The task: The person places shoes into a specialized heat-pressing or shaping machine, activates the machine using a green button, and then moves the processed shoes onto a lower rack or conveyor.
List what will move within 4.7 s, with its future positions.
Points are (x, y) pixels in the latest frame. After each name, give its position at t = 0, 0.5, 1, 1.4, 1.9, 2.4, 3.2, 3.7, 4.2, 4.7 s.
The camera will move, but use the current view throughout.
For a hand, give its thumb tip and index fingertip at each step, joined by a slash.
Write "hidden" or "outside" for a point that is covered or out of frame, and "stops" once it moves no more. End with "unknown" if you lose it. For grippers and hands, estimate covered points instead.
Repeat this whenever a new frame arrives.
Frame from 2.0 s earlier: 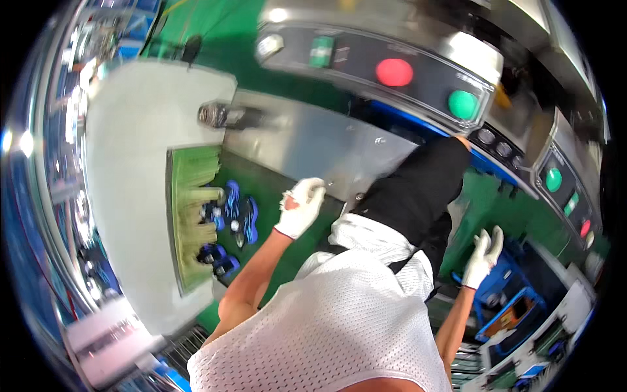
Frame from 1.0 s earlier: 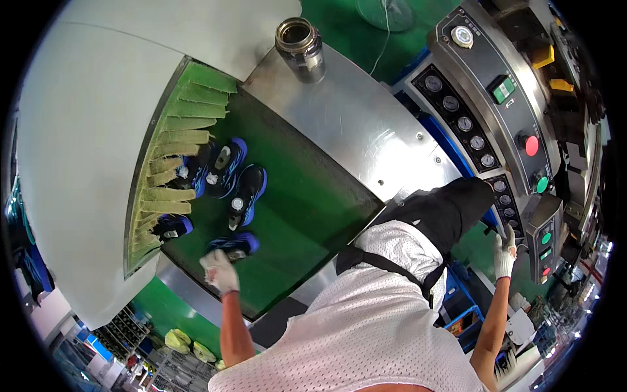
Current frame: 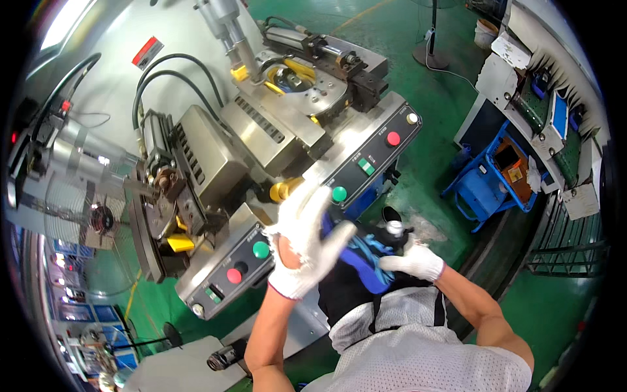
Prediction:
black and blue sneaker: (292, 80) (287, 84) (288, 68) (325, 254) (310, 260) (314, 270) (483, 216) (574, 149) hidden hidden
black and blue sneaker: (364, 255) (421, 211) (424, 199) (324, 78) (283, 77) (269, 85) hidden hidden hidden hidden
left hand: (339, 224)/(326, 191) (280, 77)/(270, 70) (262, 71)/(258, 60) (334, 280)/(335, 266) (330, 295)/(329, 282) (335, 286)/(335, 274) (466, 251)/(475, 230) (410, 271)/(413, 250) (299, 320)/(290, 313) (330, 390)/outside
right hand: (378, 266)/(375, 237) (429, 233)/(432, 221) (430, 221)/(432, 217) (340, 89)/(347, 81) (284, 87)/(295, 78) (308, 207)/(303, 165) (432, 264)/(469, 227) (574, 146)/(581, 156) unknown

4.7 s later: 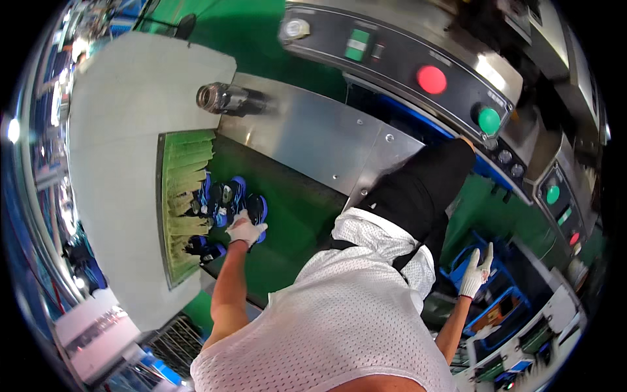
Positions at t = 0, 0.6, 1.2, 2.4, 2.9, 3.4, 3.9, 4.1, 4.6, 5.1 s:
black and blue sneaker: hidden outside outside (301, 126) (301, 123) (310, 134) (429, 201) (510, 265) (540, 336) hidden
black and blue sneaker: (256, 216) (357, 198) (480, 217) outside outside outside hidden hidden hidden hidden
left hand: (259, 222)/(242, 210) (327, 185)/(344, 144) outside (309, 150)/(298, 133) (311, 153)/(304, 139) (305, 142)/(301, 125) (402, 181)/(405, 164) (484, 251)/(496, 238) (471, 289)/(495, 280) (426, 217)/(434, 200)
right hand: (478, 250)/(492, 243) (392, 176)/(361, 158) (486, 250)/(473, 201) outside outside (428, 123)/(453, 92) (401, 230)/(449, 197) (436, 253)/(484, 248) (540, 338)/(534, 341) unknown

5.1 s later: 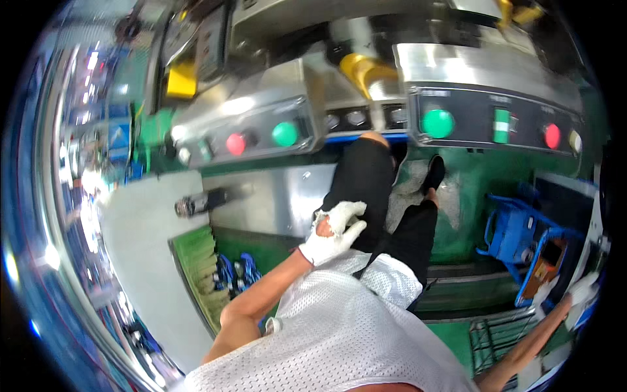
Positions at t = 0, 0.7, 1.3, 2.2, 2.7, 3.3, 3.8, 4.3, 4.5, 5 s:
black and blue sneaker: hidden hidden hidden hidden outside hidden (345, 192) (341, 185) (343, 202) (362, 234)
black and blue sneaker: hidden (247, 321) (273, 308) (389, 221) (458, 222) (500, 193) outside outside outside outside
left hand: (356, 228)/(356, 210) (256, 312)/(252, 317) (272, 314)/(271, 316) (386, 207)/(410, 158) outside outside (339, 231)/(349, 223) (339, 228)/(350, 217) (343, 224)/(353, 215) (364, 205)/(369, 191)

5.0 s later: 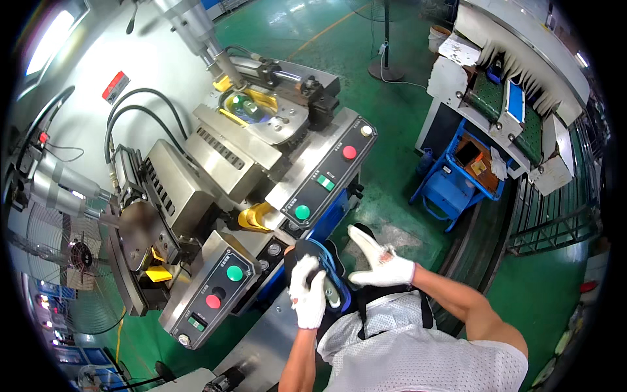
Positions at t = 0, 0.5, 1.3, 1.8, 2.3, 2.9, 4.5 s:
black and blue sneaker: (323, 277) (538, 158) hidden hidden hidden hidden hidden
black and blue sneaker: hidden hidden hidden hidden hidden (151, 230) (264, 361)
black and blue sneaker: outside outside outside outside (303, 373) (311, 285) (173, 216)
left hand: (322, 274)/(316, 264) (477, 262)/(497, 238) (286, 348)/(276, 345) outside (310, 381)/(294, 383) (172, 266)/(161, 255) (286, 361)/(271, 361)
right hand: (353, 279)/(353, 231) (516, 183)/(519, 171) (474, 184)/(481, 177) (364, 230)/(361, 213) (305, 357)/(277, 345) (317, 294)/(300, 284) (160, 218)/(163, 207)

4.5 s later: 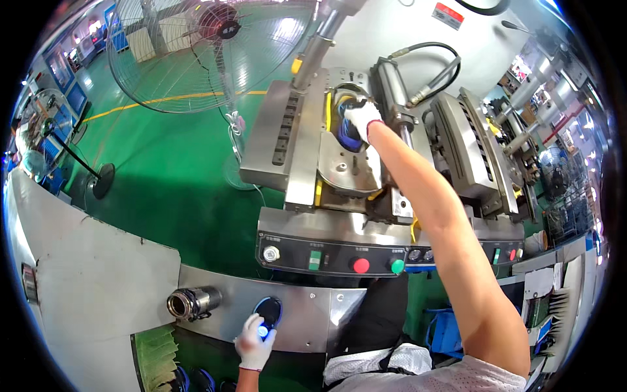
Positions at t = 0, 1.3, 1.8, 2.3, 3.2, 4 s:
black and blue sneaker: (265, 318) (461, 317) (537, 307) hidden hidden (553, 304)
black and blue sneaker: hidden hidden hidden hidden outside (430, 355)
left hand: (275, 334)/(262, 321) (446, 319)/(446, 300) (468, 355)/(482, 341) (401, 333)/(399, 324) outside (421, 341)/(432, 311)
right hand: (350, 112)/(356, 108) (416, 347)/(444, 321) (535, 319)/(541, 325) (523, 314)/(525, 315) (428, 286)/(427, 269) (409, 332)/(398, 331)

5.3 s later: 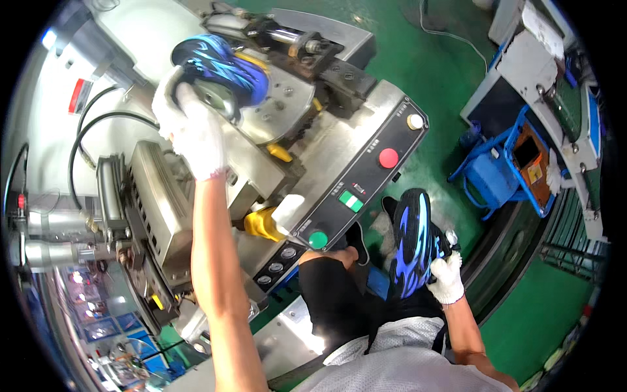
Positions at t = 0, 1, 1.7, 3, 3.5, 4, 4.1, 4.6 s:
black and blue sneaker: (219, 74) (290, 306) (325, 335) hidden hidden hidden hidden hidden
black and blue sneaker: (416, 245) (245, 67) hidden hidden hidden hidden hidden hidden
black and blue sneaker: outside outside outside outside outside (330, 379) (311, 368) (282, 325)
left hand: (187, 89)/(182, 74) (330, 328)/(332, 320) (326, 305)/(327, 300) (361, 318)/(359, 310) outside (327, 384)/(319, 385) (311, 382)/(301, 376) (203, 334)/(181, 323)
right hand: (434, 262)/(429, 234) (241, 86)/(261, 67) (328, 285)/(324, 238) (582, 160)/(584, 159) (418, 227)/(422, 208) (327, 297)/(325, 278) (310, 321)/(310, 308) (291, 347)/(279, 325)

